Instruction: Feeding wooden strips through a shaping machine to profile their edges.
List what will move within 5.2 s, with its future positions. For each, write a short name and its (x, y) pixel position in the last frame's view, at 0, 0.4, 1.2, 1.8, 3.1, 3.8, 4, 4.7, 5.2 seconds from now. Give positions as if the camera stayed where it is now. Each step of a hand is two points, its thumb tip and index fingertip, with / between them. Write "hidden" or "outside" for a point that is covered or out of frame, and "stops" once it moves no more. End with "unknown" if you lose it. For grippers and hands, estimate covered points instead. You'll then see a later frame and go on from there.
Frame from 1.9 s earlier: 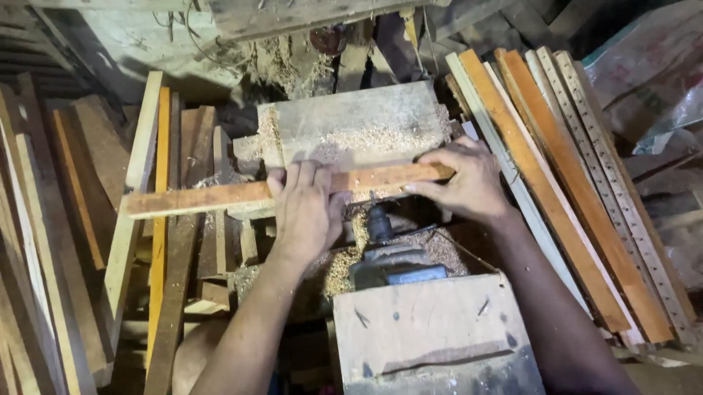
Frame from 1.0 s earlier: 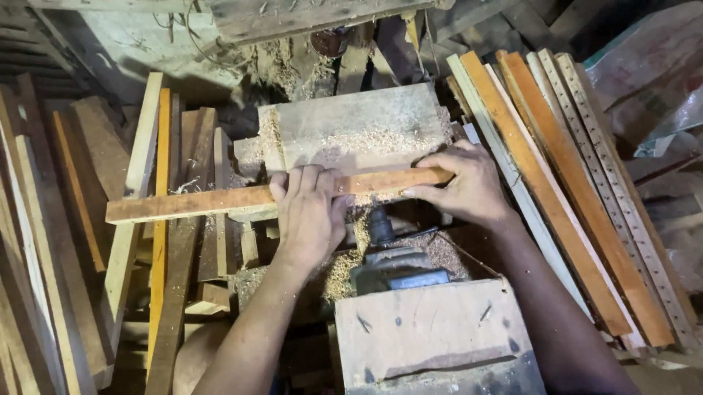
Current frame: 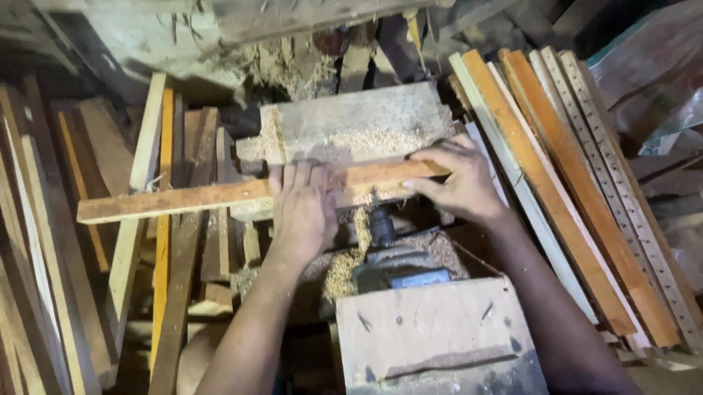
reddish-brown wooden strip: (265, 190) (256, 193) (241, 194) (229, 194) (202, 202) (187, 206) (185, 208) (205, 200) (324, 169)
left hand: (332, 197)/(329, 176) (344, 197)/(333, 178) (342, 196)/(331, 176) (346, 197)/(339, 172) (348, 199)/(340, 178) (348, 199)/(340, 176) (347, 201)/(342, 180) (338, 197)/(334, 177) (331, 186)/(333, 162)
right hand: (407, 183)/(413, 160) (402, 187)/(409, 166) (401, 186)/(407, 164) (393, 188)/(399, 165) (395, 191)/(394, 168) (384, 187)/(379, 167) (386, 192)/(380, 171) (393, 183)/(385, 162) (444, 197)/(447, 175)

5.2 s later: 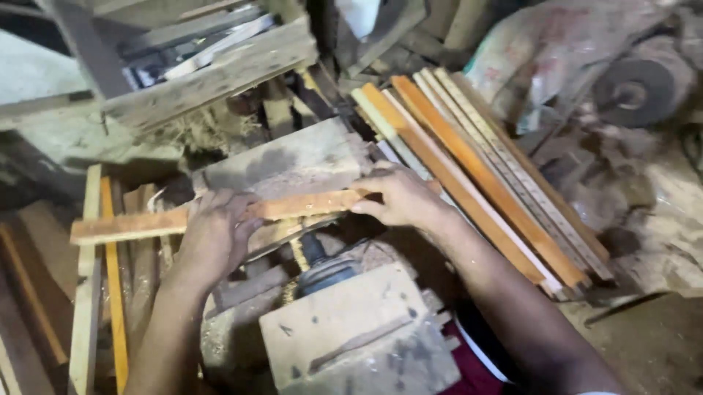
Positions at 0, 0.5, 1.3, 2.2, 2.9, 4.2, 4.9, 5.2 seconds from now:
reddish-brown wooden strip: (258, 211) (453, 169) (474, 181) stops
bright orange wooden strip: (114, 285) (114, 285) (114, 285) (114, 285) (111, 336) (362, 44) (373, 181) (392, 172)
wide cream wooden strip: (86, 296) (86, 296) (86, 296) (92, 333) (101, 337) (100, 307) stops
left hand: (260, 224)/(258, 203) (415, 170)/(422, 148) (255, 208)/(234, 182) (89, 364)/(67, 364) (136, 351)/(89, 366) (261, 236)/(253, 215) (251, 232)/(252, 218) (278, 228)/(271, 209)
right hand: (354, 208)/(352, 190) (495, 217)/(501, 207) (401, 210)/(401, 190) (147, 313)/(136, 298) (138, 319)/(136, 303) outside (362, 196)/(349, 180) (345, 201)/(341, 184)

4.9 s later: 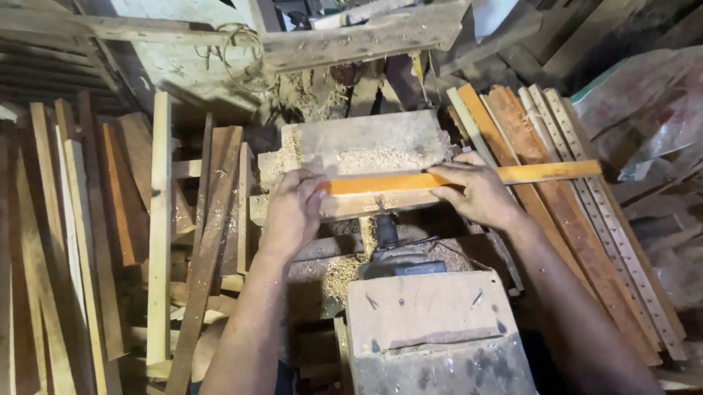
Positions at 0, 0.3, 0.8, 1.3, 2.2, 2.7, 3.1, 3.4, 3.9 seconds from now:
bright orange wooden strip: (456, 179) (477, 177) (500, 175) (502, 173) (493, 179) (493, 182) (479, 178) (479, 180) (471, 180)
left hand: (323, 194)/(328, 180) (347, 198)/(346, 178) (362, 200)/(368, 183) (368, 199)/(372, 182) (364, 203)/(362, 184) (361, 206)/(359, 187) (342, 205)/(343, 185) (343, 205)/(348, 189) (359, 205)/(356, 186)
right hand: (439, 191)/(431, 171) (419, 191)/(421, 173) (417, 193)/(423, 175) (421, 194)/(427, 174) (407, 194)/(414, 178) (406, 200)/(415, 181) (421, 198)/(430, 177) (421, 200)/(430, 181) (407, 196)/(415, 179)

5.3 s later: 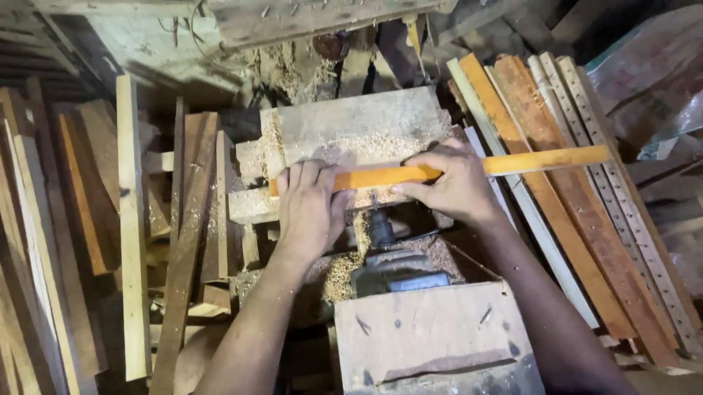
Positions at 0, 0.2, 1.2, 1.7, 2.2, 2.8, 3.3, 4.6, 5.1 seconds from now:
bright orange wooden strip: (442, 171) (437, 172) (423, 178) (407, 177) (392, 177) (387, 183) (371, 178) (341, 181) (334, 188)
left hand: (349, 199)/(339, 175) (348, 198)/(337, 175) (333, 204)/(324, 183) (346, 201)/(337, 177) (328, 201)/(320, 177) (329, 206)/(319, 184) (342, 197)/(336, 177) (350, 199)/(344, 174) (349, 202)/(340, 181)
right hand: (400, 190)/(411, 168) (399, 190)/(411, 170) (416, 196)/(427, 175) (400, 193)/(413, 172) (419, 190)/(429, 167) (415, 197)/(426, 175) (398, 191)/(410, 172) (402, 190)/(413, 169) (400, 196)/(413, 174)

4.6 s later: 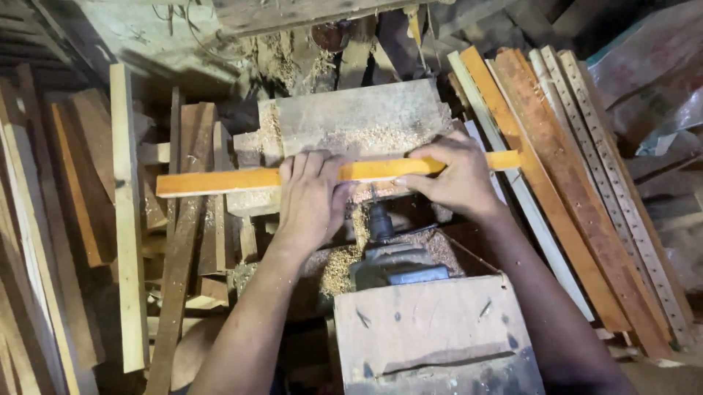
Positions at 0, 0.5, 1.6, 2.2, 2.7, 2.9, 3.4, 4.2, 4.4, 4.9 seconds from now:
bright orange wooden strip: (341, 172) (334, 179) (297, 179) (277, 179) (270, 187) (268, 179) (254, 186) (242, 187) (243, 188) (226, 188)
left hand: (349, 191)/(344, 166) (349, 194)/(339, 172) (346, 191)/(339, 168) (329, 187)/(321, 166) (346, 195)/(337, 173) (344, 190)/(343, 170) (348, 191)/(340, 168) stops

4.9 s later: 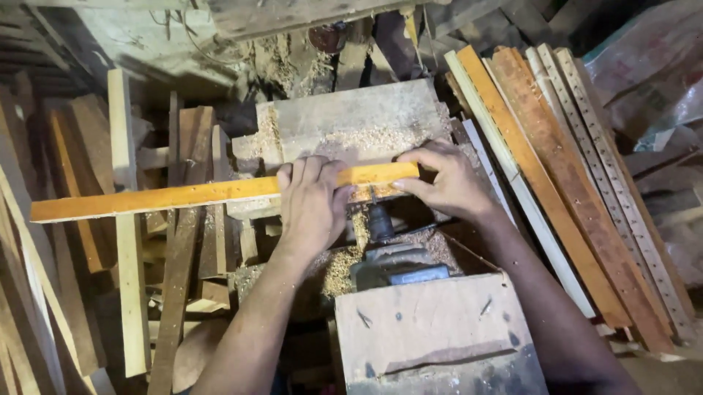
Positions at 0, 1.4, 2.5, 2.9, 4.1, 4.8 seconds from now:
bright orange wooden strip: (225, 191) (186, 193) (207, 189) (279, 180) (581, 198) hidden
narrow pale wooden strip: (37, 269) (37, 269) (37, 269) hidden hidden outside
left hand: (350, 192)/(342, 171) (350, 193)/(344, 171) (328, 185)/(318, 161) (298, 192)/(304, 167) (531, 169)/(518, 150) (60, 304)/(48, 309)
right hand: (398, 186)/(402, 163) (384, 186)/(378, 165) (397, 175)/(391, 154) (417, 188)/(420, 157) (613, 236)/(629, 216) (183, 263)/(147, 240)

